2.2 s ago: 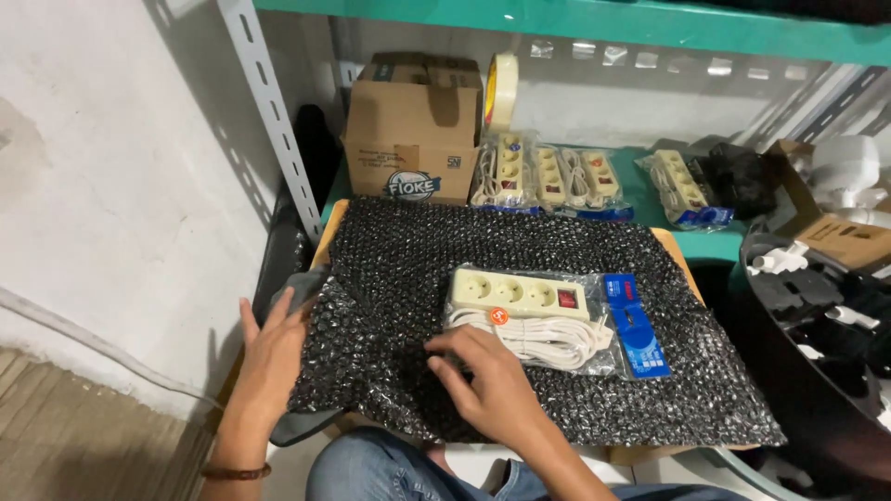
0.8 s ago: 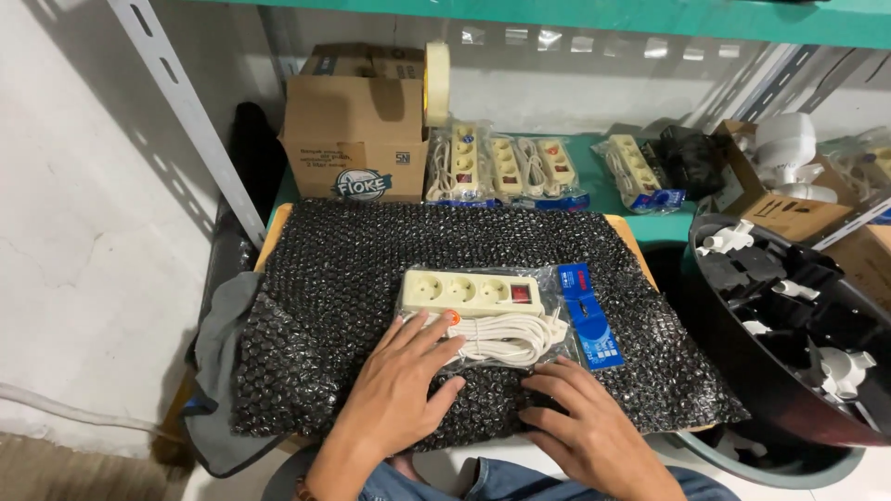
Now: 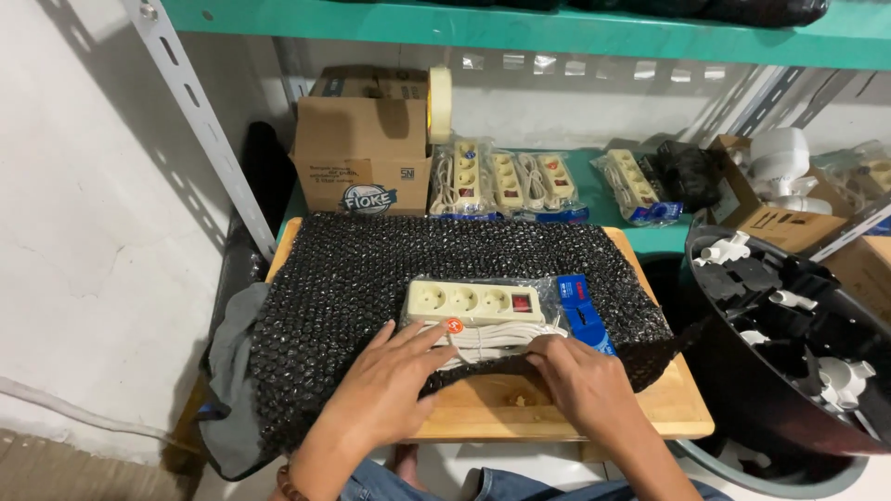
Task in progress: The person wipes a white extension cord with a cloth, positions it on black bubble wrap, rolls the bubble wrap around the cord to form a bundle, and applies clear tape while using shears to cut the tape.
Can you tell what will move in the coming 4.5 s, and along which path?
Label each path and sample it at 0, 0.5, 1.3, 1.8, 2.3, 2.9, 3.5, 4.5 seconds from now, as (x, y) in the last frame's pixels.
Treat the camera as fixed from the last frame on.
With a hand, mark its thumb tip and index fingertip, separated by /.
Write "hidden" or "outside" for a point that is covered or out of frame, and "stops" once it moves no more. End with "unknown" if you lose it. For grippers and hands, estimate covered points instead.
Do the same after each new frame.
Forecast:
white extension cord in plastic packaging: (498, 320) (495, 312) (488, 297) (485, 294) (483, 288) (482, 289) (488, 289) (494, 289)
left hand: (428, 398)/(453, 350) (438, 345)/(425, 355) (424, 324)/(425, 322) (423, 317)/(427, 310) (423, 306)/(423, 306) (420, 304)/(419, 297) (422, 306)/(435, 313) (468, 310)/(467, 294)
right hand: (536, 358)/(542, 354) (527, 356)/(540, 348) (525, 323)/(536, 326) (522, 316)/(536, 314) (517, 308)/(535, 308) (522, 313)/(530, 293) (523, 307)/(524, 298) (528, 309)/(529, 303)

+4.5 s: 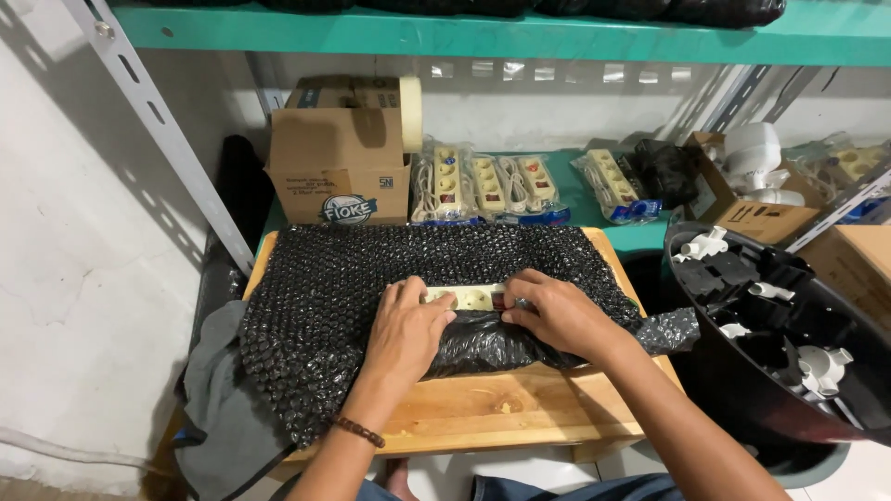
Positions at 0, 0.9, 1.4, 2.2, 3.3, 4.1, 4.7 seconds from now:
white extension cord in plastic packaging: (473, 298) (492, 300) (492, 300) (489, 300) (479, 304) (473, 310) (471, 307)
left hand: (449, 319)/(448, 303) (449, 316)/(451, 302) (449, 316)/(450, 302) (447, 315)/(450, 299) (445, 328)/(451, 300) (313, 432)/(294, 353) (255, 355)/(233, 396)
right hand: (508, 316)/(509, 310) (562, 319)/(579, 322) (561, 315)/(571, 324) (481, 379)/(471, 347) (499, 389)/(454, 316) (479, 384)/(450, 308) (480, 383)/(450, 310)

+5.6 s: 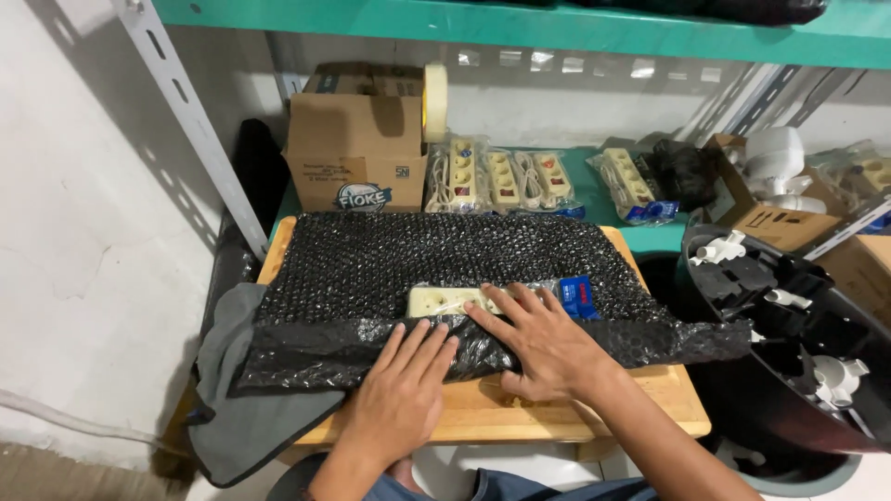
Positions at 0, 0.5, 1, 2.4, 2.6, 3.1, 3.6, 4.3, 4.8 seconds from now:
black bubble wrap sheet: (465, 315) (468, 317) (469, 307) (465, 287) (463, 287) (457, 290) (455, 294) (458, 286) (452, 281)
left hand: (436, 389)/(456, 340) (434, 384)/(459, 330) (444, 352)/(453, 311) (414, 281)/(386, 295) (412, 273)/(387, 288) (409, 257)/(384, 276) (412, 261)/(384, 275) (388, 275)/(363, 282) (319, 241)/(306, 242)
right hand: (496, 374)/(468, 304) (524, 373)/(499, 318) (560, 356)/(531, 315) (544, 265)/(541, 270) (543, 254)/(548, 265) (522, 258)/(544, 271) (516, 267)/(536, 264) (475, 288)/(469, 262) (471, 285)/(466, 262)

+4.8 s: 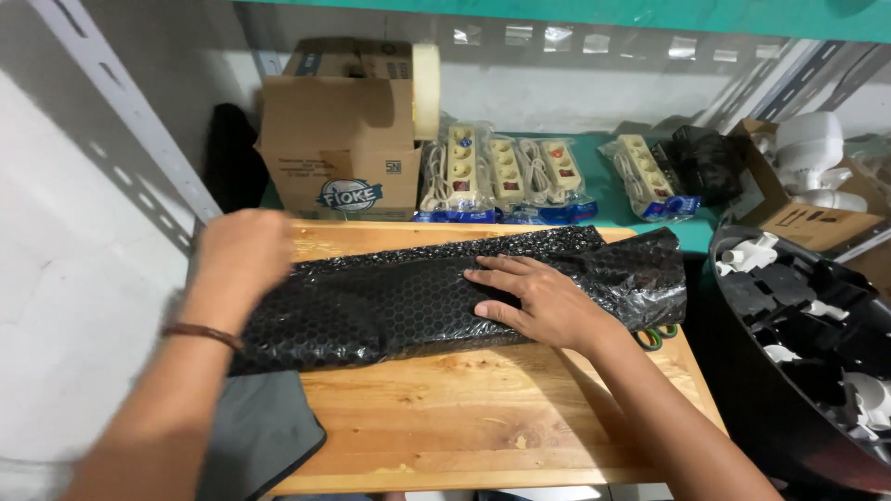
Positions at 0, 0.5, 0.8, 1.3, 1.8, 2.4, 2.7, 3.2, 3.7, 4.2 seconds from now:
black bubble wrap sheet: (448, 299) (452, 303) (456, 303) (460, 298) (465, 316) (462, 296) (453, 278) (445, 272) (452, 284) (458, 285)
left hand: (299, 247)/(285, 247) (483, 359)/(454, 272) (478, 364)/(452, 274) (458, 360)/(449, 275) (438, 358)/(440, 302) (431, 314)/(416, 284) (435, 263)/(423, 244) (435, 253)/(442, 208) (437, 269)/(457, 251) (450, 340)/(453, 253)
right hand: (470, 306)/(464, 275) (480, 306)/(474, 268) (501, 369)/(490, 284) (523, 342)/(493, 278) (543, 354)/(505, 305) (531, 305)/(516, 281) (529, 264)/(513, 242) (524, 254)/(512, 245) (515, 261)/(500, 239) (518, 336)/(485, 270)

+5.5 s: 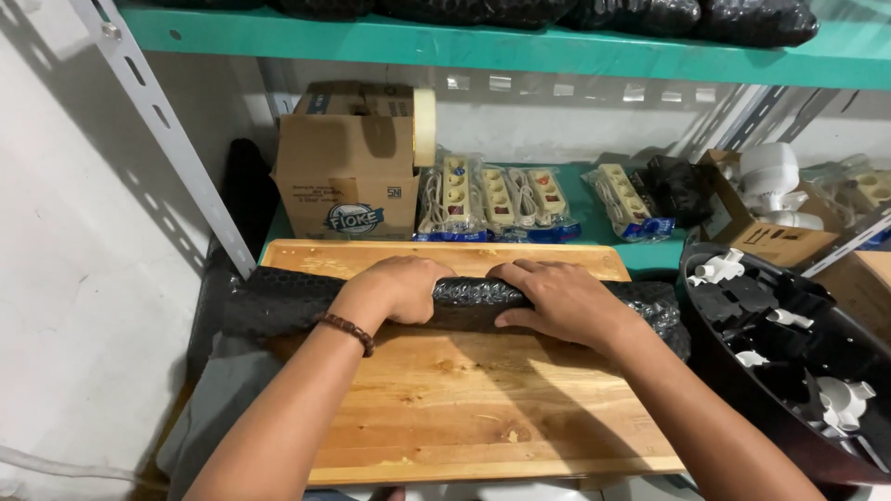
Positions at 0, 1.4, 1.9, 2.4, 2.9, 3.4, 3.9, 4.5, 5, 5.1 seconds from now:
piece of clear tape: (458, 82) (458, 82) (458, 82) (458, 82) (460, 80) (463, 79) (495, 288) (493, 312) (495, 307) (496, 305)
left hand: (422, 304)/(454, 289) (457, 295)/(463, 270) (462, 297)/(467, 269) (464, 299)/(468, 274) (464, 297)/(467, 269) (461, 295)/(463, 266) (461, 298)/(463, 283) (462, 297)/(457, 267) stops
right hand: (497, 324)/(498, 282) (523, 309)/(508, 266) (521, 307)/(507, 262) (475, 126)/(473, 134) (462, 77)/(461, 92) (467, 86)/(466, 104) (499, 292)/(495, 291) (498, 314)/(498, 325) (499, 307)/(500, 322) (497, 307)/(499, 323)

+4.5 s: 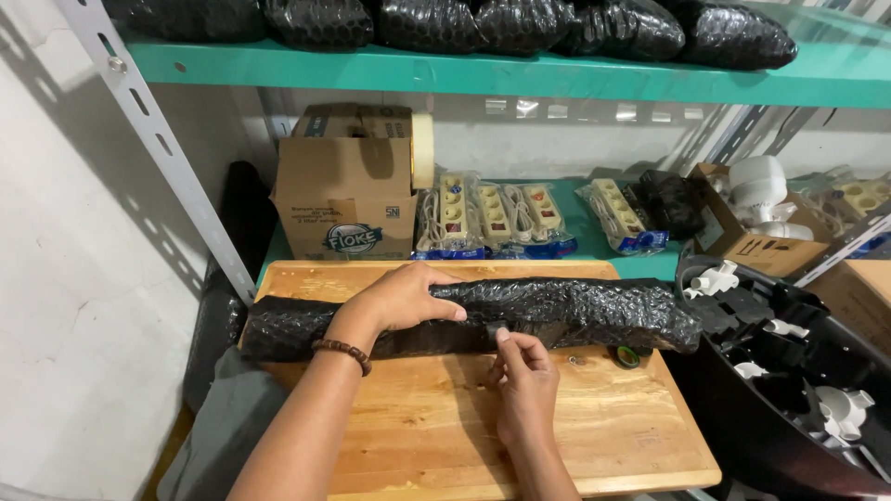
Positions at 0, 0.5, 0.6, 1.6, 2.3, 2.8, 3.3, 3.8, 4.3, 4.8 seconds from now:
black bubble wrap sheet: (473, 316) (473, 316) (473, 316) (471, 317) (472, 316) (469, 313) (473, 315) (475, 314) (487, 338) (480, 375)
left hand: (465, 316)/(459, 285) (465, 316)/(462, 286) (464, 316)/(462, 286) (463, 315)/(463, 290) (464, 317)/(453, 281) (459, 312)/(463, 285) (461, 316)/(464, 286) (463, 319)/(466, 287) (477, 326)/(481, 309) (479, 342)/(477, 339)
right hand: (501, 332)/(501, 343) (501, 324)/(503, 340) (500, 325)/(501, 340) (493, 320)/(492, 341) (497, 329)/(495, 332) (516, 336)/(495, 321) (555, 294)/(556, 265) (513, 334)/(509, 288) (534, 327)/(522, 273) (514, 319)/(510, 279)

